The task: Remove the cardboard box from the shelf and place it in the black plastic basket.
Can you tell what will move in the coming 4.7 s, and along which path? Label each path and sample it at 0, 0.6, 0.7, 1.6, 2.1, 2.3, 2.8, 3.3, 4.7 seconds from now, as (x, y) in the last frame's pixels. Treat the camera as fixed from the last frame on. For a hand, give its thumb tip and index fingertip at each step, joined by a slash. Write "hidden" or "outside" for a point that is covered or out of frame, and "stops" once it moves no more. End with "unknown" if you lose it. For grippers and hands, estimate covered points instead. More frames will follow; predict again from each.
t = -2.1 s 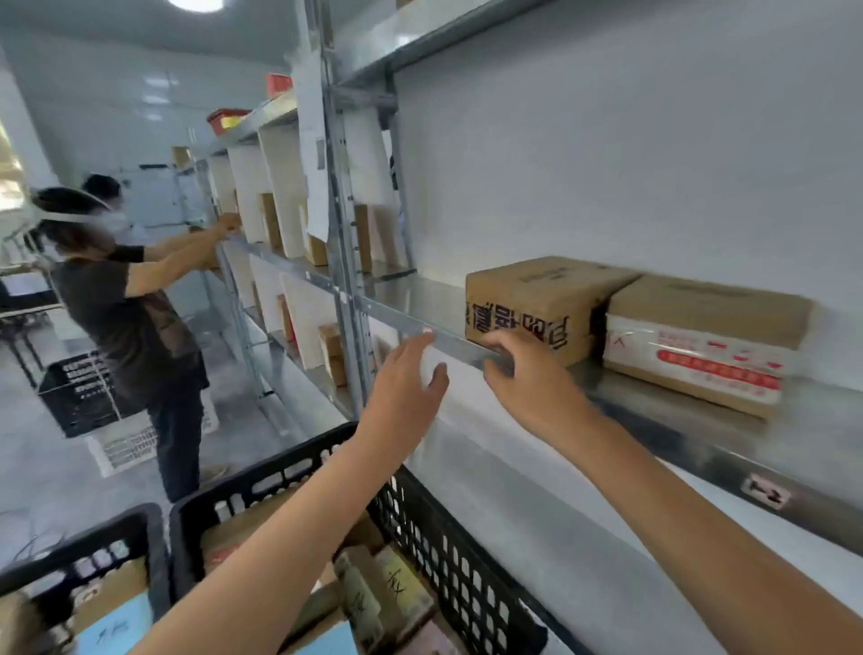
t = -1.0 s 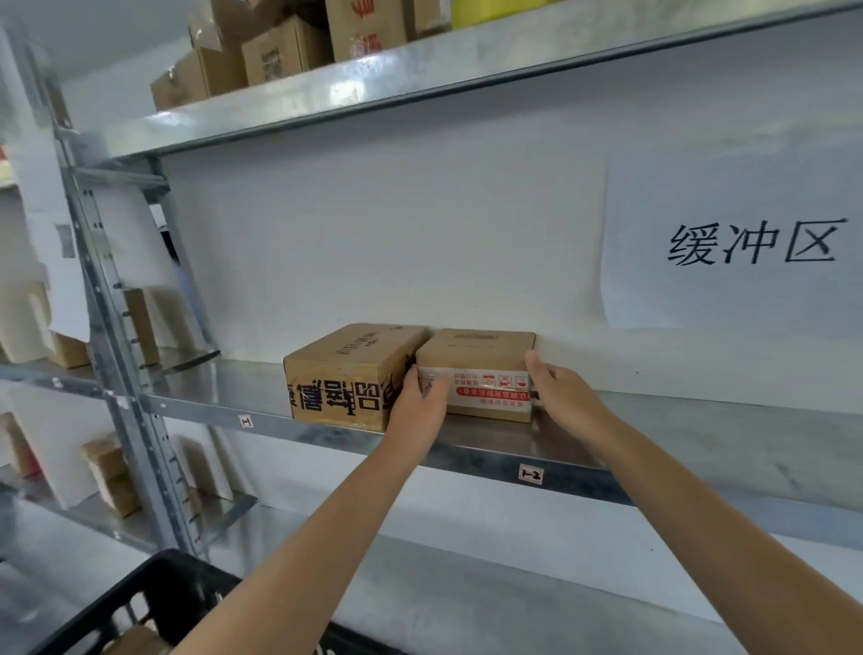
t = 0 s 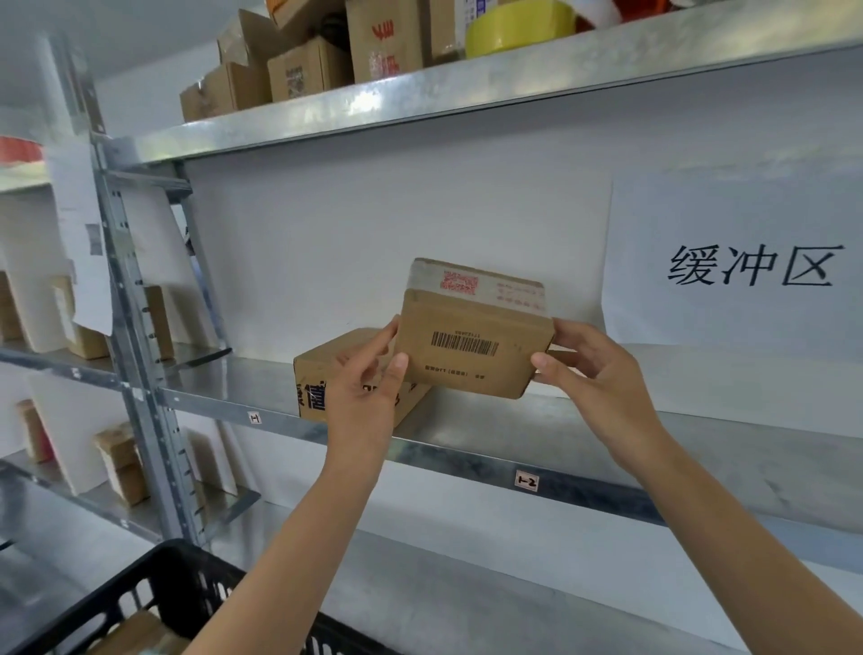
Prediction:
small cardboard box with red-and-white tape and blue note: (473, 328) (476, 362) (473, 368) (225, 526) outside outside outside outside outside
left hand: (406, 353)/(398, 316) (386, 360)/(398, 379) (386, 359)/(399, 371) (107, 560)/(147, 539) outside outside outside outside (291, 423)/(273, 397)
right hand: (537, 356)/(539, 324) (555, 336)/(528, 363) (535, 347)/(534, 383) (275, 486)/(293, 451) (190, 628)/(174, 602) outside outside (170, 652)/outside (318, 408)/(321, 387)

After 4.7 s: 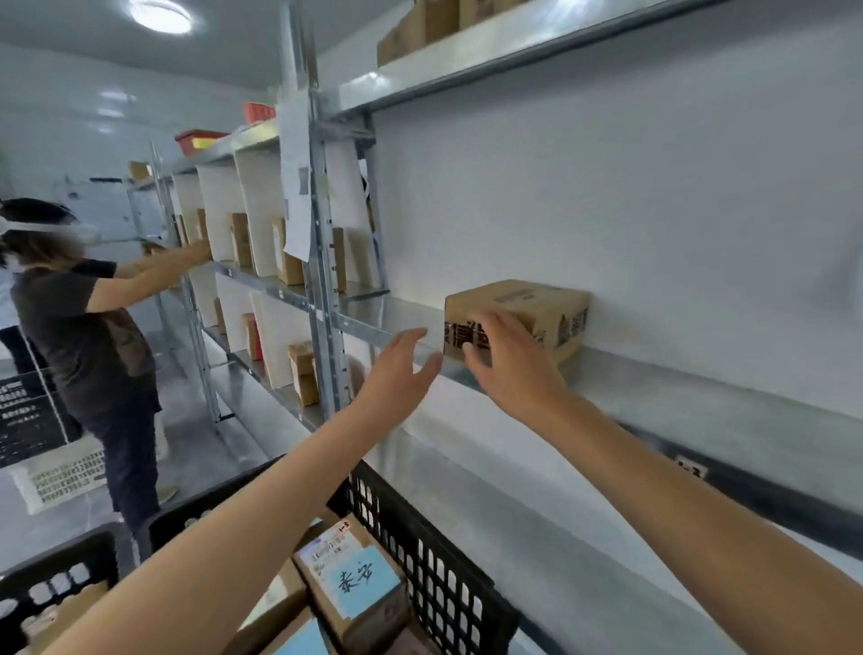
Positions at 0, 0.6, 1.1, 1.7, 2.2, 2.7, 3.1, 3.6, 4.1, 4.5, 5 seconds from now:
cardboard box with black characters and yellow note: (523, 321) (512, 336) (479, 310) (327, 381) (236, 485) (197, 538) (165, 586) (171, 593) outside outside (227, 548)
left hand: (440, 352)/(426, 327) (469, 297)/(468, 318) (426, 303)/(432, 308) (256, 435)/(251, 407) (170, 551)/(161, 521) (122, 644)/(84, 604) outside outside outside outside outside
right hand: (466, 343)/(471, 324) (575, 304)/(548, 331) (554, 299)/(533, 302) (383, 376)/(355, 380) (290, 467)/(266, 477) (224, 555)/(232, 537) (213, 559)/(222, 531) (193, 564)/(201, 534) (45, 647)/(61, 638) outside (100, 532)/(117, 539)

